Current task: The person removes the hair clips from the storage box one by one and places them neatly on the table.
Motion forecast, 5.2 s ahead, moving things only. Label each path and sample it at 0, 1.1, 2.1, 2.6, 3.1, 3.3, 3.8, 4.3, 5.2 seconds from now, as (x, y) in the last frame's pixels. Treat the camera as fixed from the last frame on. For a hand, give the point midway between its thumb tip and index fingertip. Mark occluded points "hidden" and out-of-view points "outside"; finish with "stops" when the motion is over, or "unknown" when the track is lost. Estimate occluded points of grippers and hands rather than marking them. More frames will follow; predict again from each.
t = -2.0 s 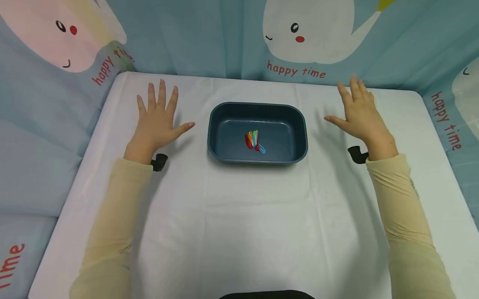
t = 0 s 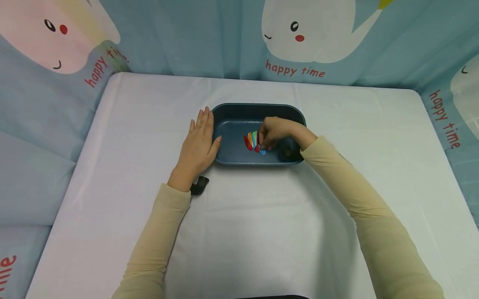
blue hair clip: (262, 150) (262, 150) (270, 136) (290, 128) (305, 123) (310, 123) (315, 128) (314, 131) (314, 134)
right hand: (258, 147) (256, 145) (267, 134) (288, 127) (304, 121) (310, 121) (314, 126) (311, 129) (314, 132)

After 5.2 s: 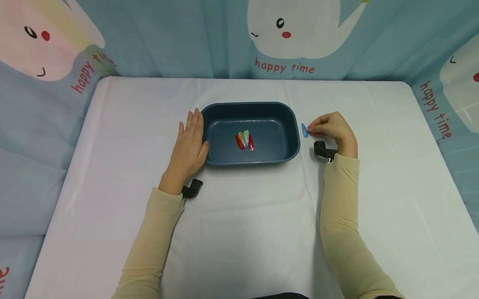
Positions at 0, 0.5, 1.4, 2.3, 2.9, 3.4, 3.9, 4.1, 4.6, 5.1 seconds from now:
right hand: (305, 129) (307, 126) (306, 119) (285, 119) (261, 124) (248, 127) (248, 136) (249, 138) stops

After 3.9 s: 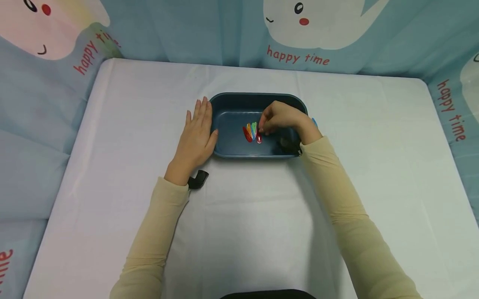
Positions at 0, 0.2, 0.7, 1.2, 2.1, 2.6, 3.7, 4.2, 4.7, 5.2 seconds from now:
red hair clip: (259, 136) (259, 135) (259, 136) (262, 135) (263, 130) (265, 127) (273, 120) (280, 122) (289, 121) (304, 115)
right hand: (257, 129) (257, 131) (256, 134) (258, 133) (257, 128) (260, 125) (272, 118) (280, 122) (288, 121) (304, 115)

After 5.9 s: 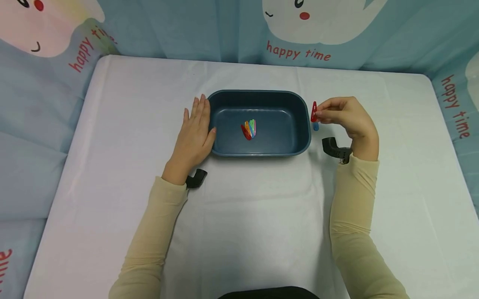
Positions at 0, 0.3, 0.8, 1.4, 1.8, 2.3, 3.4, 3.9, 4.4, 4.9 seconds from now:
red hair clip: (314, 112) (319, 112) (322, 116) (322, 121) stops
right hand: (313, 111) (318, 111) (322, 115) (321, 119) (319, 122) (318, 122) (317, 123) (318, 123) (322, 123) (323, 115)

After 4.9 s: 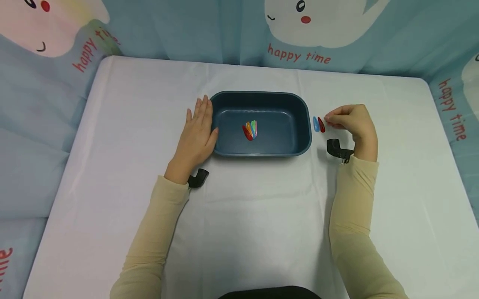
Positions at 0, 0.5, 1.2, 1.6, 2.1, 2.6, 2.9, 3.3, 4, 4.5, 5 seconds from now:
right hand: (323, 117) (302, 111) (264, 114) (254, 119) (251, 127) (247, 131) (248, 130) (249, 126) (250, 128) (249, 127) (245, 129)

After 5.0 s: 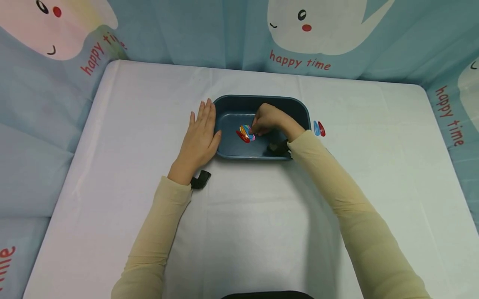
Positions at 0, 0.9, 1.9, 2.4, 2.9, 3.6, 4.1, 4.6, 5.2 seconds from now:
pink hair clip: hidden (258, 133) (264, 131) (270, 128) (276, 123) (291, 123) (298, 123) (305, 122) (314, 121)
right hand: (247, 132) (248, 131) (259, 128) (266, 125) (275, 120) (289, 122) (297, 123) (305, 121) (314, 120)

